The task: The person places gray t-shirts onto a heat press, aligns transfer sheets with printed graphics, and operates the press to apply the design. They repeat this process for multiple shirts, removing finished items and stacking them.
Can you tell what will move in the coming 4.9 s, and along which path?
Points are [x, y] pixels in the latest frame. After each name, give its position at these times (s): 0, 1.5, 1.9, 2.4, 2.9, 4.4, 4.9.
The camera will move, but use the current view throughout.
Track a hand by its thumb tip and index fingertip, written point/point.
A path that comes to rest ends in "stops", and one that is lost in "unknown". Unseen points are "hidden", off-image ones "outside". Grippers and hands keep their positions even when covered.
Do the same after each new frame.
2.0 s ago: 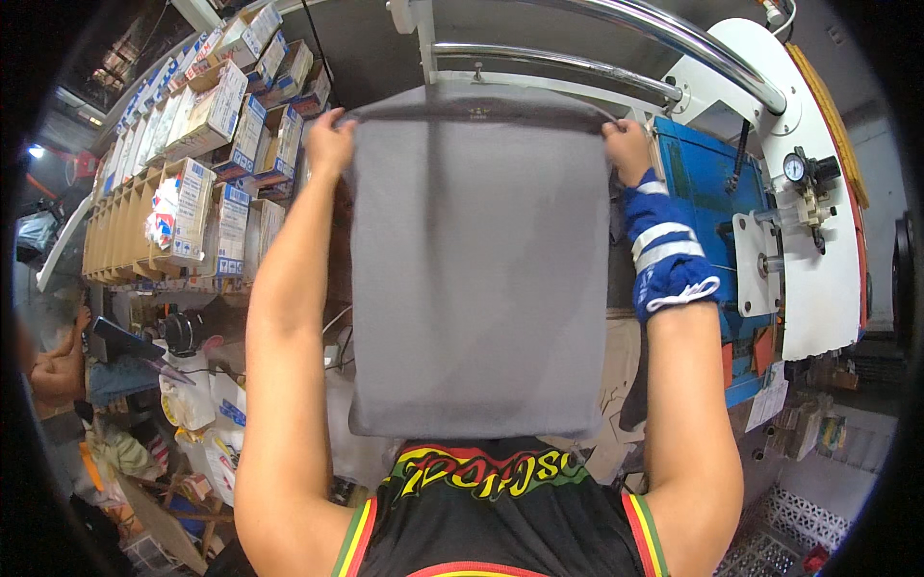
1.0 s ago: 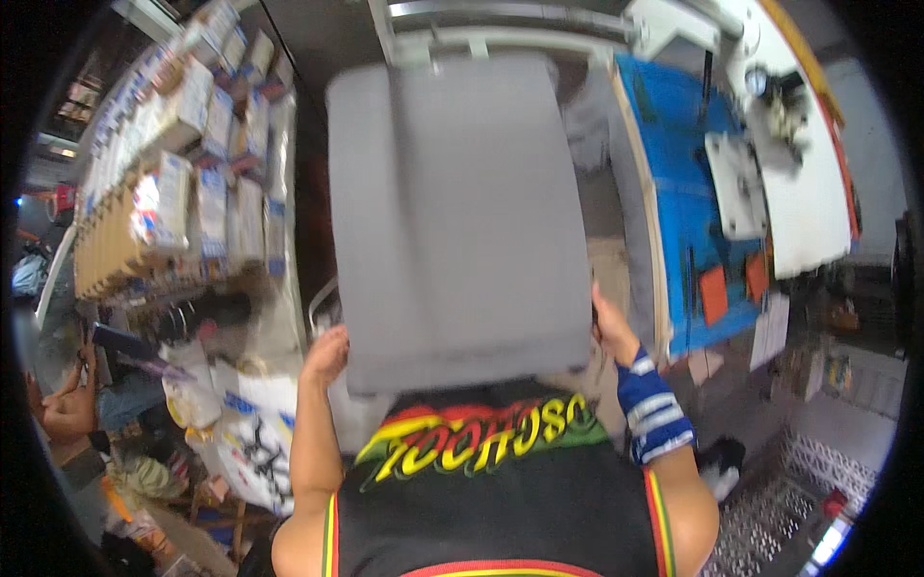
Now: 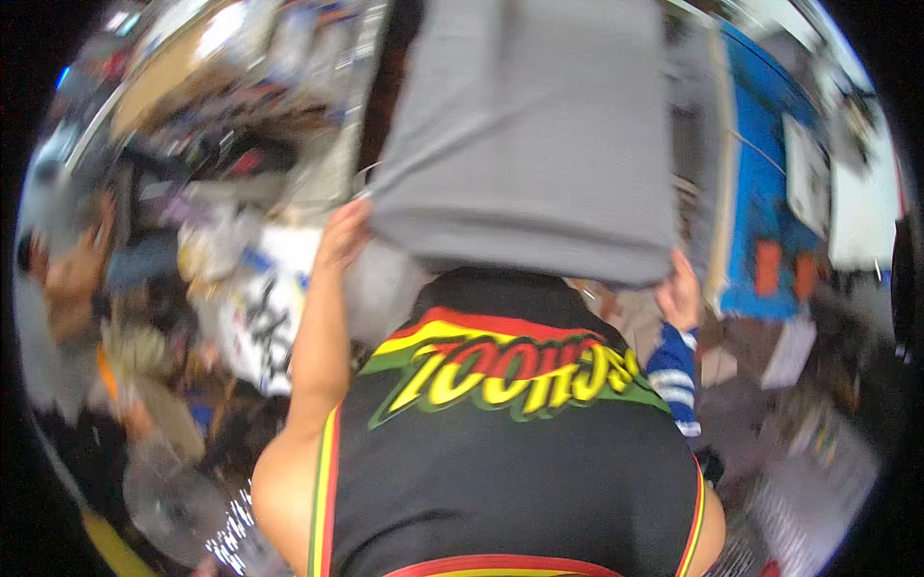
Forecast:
gray t-shirt: [527, 144] [529, 92] [539, 105] [544, 110] [543, 99] [562, 137] [554, 124]
cheerleader graphic transfer sheet: [267, 325] [267, 325] [267, 325] [267, 325] [267, 325] [267, 325] [280, 364]
left hand: [365, 205]/[376, 201] outside [390, 13]/[393, 13] outside outside [392, 226]/[395, 221] [307, 294]/[301, 300]
right hand: [674, 251]/[662, 241] [706, 58]/[686, 49] [691, 74]/[680, 72] [694, 77]/[686, 84] outside [676, 255]/[673, 253] [633, 180]/[640, 161]

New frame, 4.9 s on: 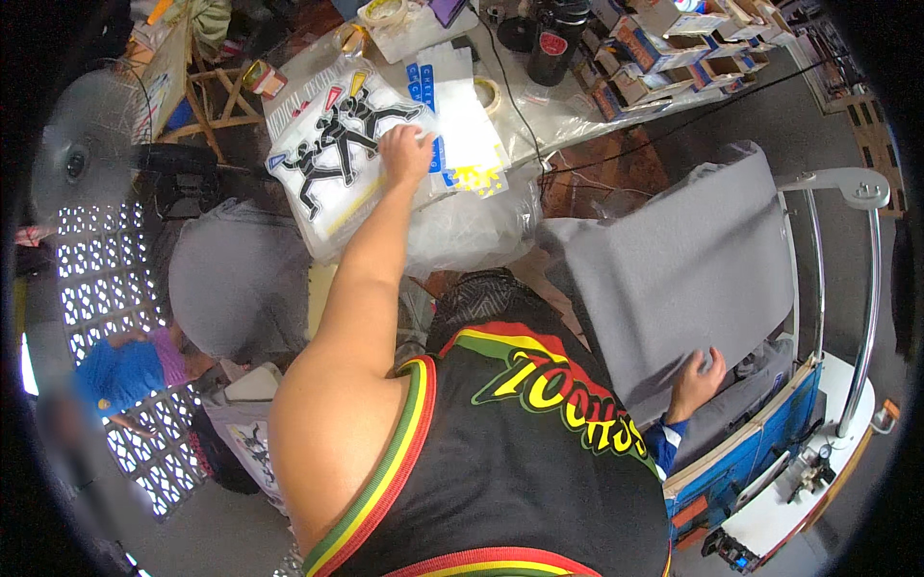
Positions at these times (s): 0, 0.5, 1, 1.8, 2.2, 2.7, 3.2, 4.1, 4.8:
cheerleader graphic transfer sheet: [344, 147] [345, 143] [334, 153] [806, 279] [782, 281] [813, 261] [796, 303] [822, 257] [847, 275]
left hand: [432, 138]/[420, 134] [414, 119]/[409, 122] [338, 116]/[334, 125] [694, 336]/[700, 320] [727, 198]/[725, 154] [777, 141]/[772, 138] [673, 209]/[676, 195] [761, 168]/[772, 170] [719, 187]/[730, 187]
right hand: [701, 354]/[713, 350] [687, 342]/[704, 336] [688, 347]/[705, 341] [711, 276]/[703, 262] [768, 316]/[768, 304] [823, 347]/[829, 339] [731, 349]/[737, 349] [720, 328]/[736, 327] [714, 339]/[728, 337]

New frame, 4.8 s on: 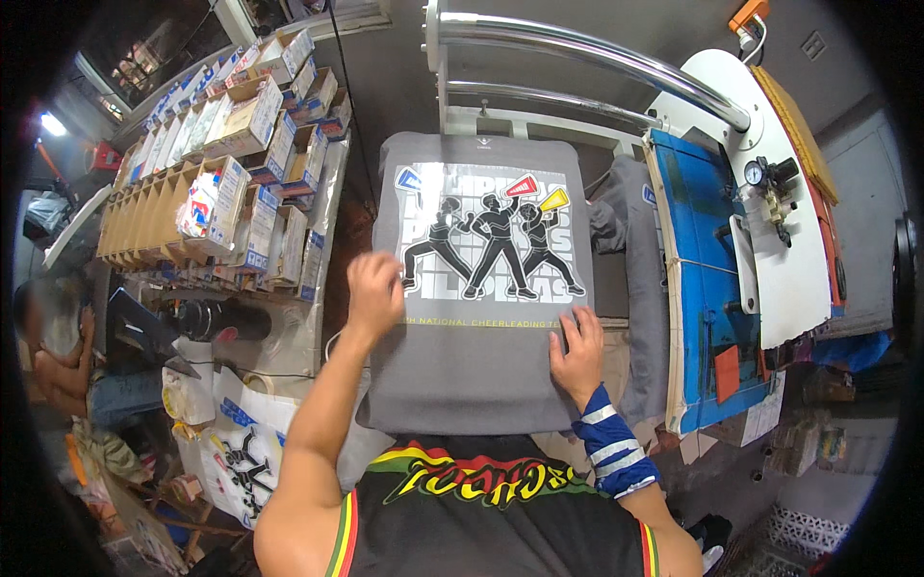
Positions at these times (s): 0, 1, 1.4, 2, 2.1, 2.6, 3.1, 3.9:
left hand: [396, 277]/[400, 263] [401, 266]/[403, 256] [417, 353]/[412, 324] stops

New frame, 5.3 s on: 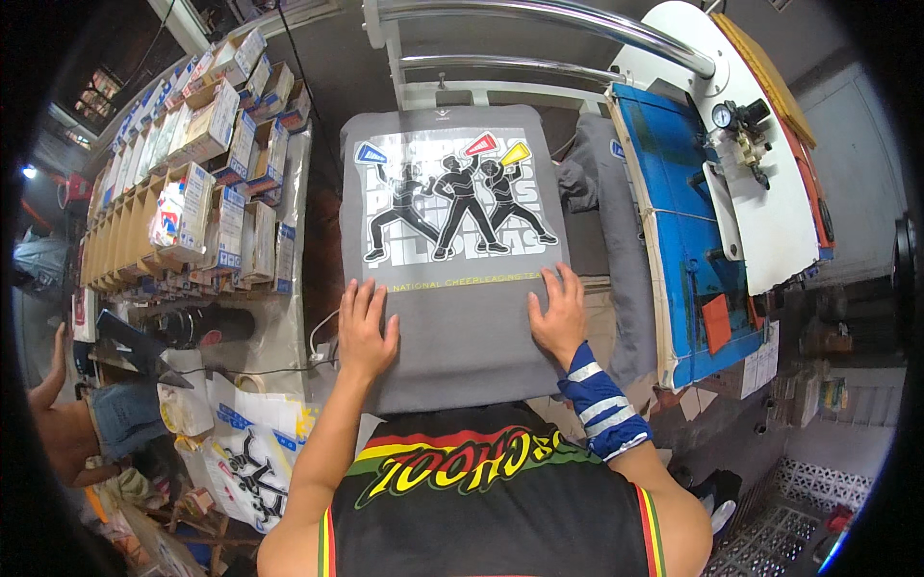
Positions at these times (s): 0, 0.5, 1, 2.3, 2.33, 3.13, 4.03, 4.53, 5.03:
gray t-shirt: [455, 257] [455, 257] [456, 246] [457, 270] [457, 273] [456, 287] [456, 287] [456, 287] hidden
blue and white heat press head: [718, 213] [718, 213] [718, 213] [718, 213] [718, 213] [718, 213] [672, 228] [536, 256] [472, 261]
left hand: [391, 320]/[382, 289] [373, 272]/[368, 260] [320, 161]/[347, 166] [329, 271]/[337, 267] [324, 274]/[330, 267] [302, 302]/[310, 315] [387, 441]/[388, 442] [402, 439]/[402, 443] [391, 463]/[393, 457]
right hand: [534, 298]/[547, 271] [552, 254]/[562, 247] [602, 167]/[576, 161] [598, 251]/[590, 248] [600, 254]/[593, 249] [673, 280]/[677, 266] [710, 317]/[711, 314] [534, 388]/[651, 378] [421, 394]/[487, 385]

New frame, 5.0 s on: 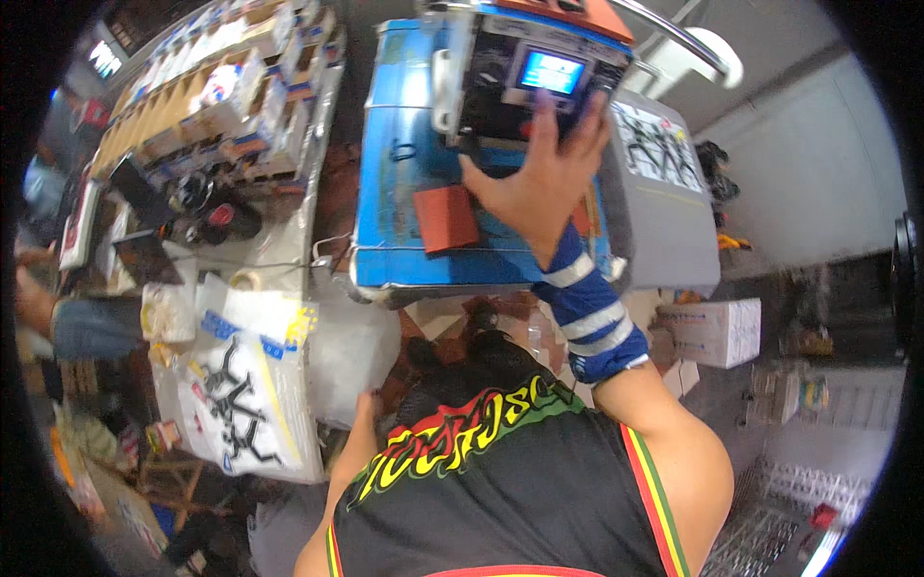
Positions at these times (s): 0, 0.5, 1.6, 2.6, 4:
gray t-shirt: [664, 195] [664, 195] [655, 307] [661, 532] [644, 536]
left hand: [379, 395]/[381, 389] [452, 362]/[450, 354] [661, 502]/[657, 490] [716, 484]/[712, 482] [657, 555]/[659, 559]
right hand: [469, 157]/[542, 87] [680, 237]/[685, 227] [635, 341]/[616, 334] [637, 532]/[634, 529] [582, 536]/[575, 539]

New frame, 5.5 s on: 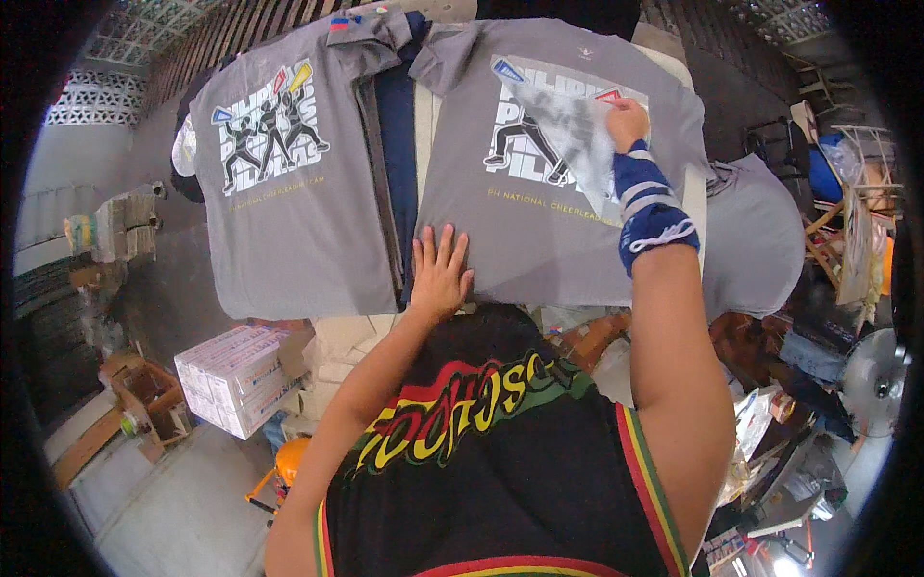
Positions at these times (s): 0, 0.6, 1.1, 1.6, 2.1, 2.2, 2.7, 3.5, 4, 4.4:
gray t-shirt: [556, 166] [556, 166] [556, 166] [563, 152] [654, 271] [676, 314] [598, 428] [431, 538] outside [429, 543]
clear transfer film: [570, 130] [700, 164] [709, 357] [634, 439] [647, 405] [647, 403] [647, 403] [647, 403] hidden hidden
left hand: [469, 272]/[462, 235] [465, 261]/[457, 226] [426, 124]/[422, 117] [535, 74]/[533, 72] [662, 255]/[675, 248] [679, 350]/[688, 350] [635, 469]/[644, 467] [494, 575]/outside outside outside
right hand: [613, 106]/[613, 101] [779, 190]/[784, 196] [676, 434]/[684, 438] [600, 466]/[596, 469] [650, 448]/[648, 453] [668, 447]/[665, 452] [584, 494]/[591, 486] outside outside outside

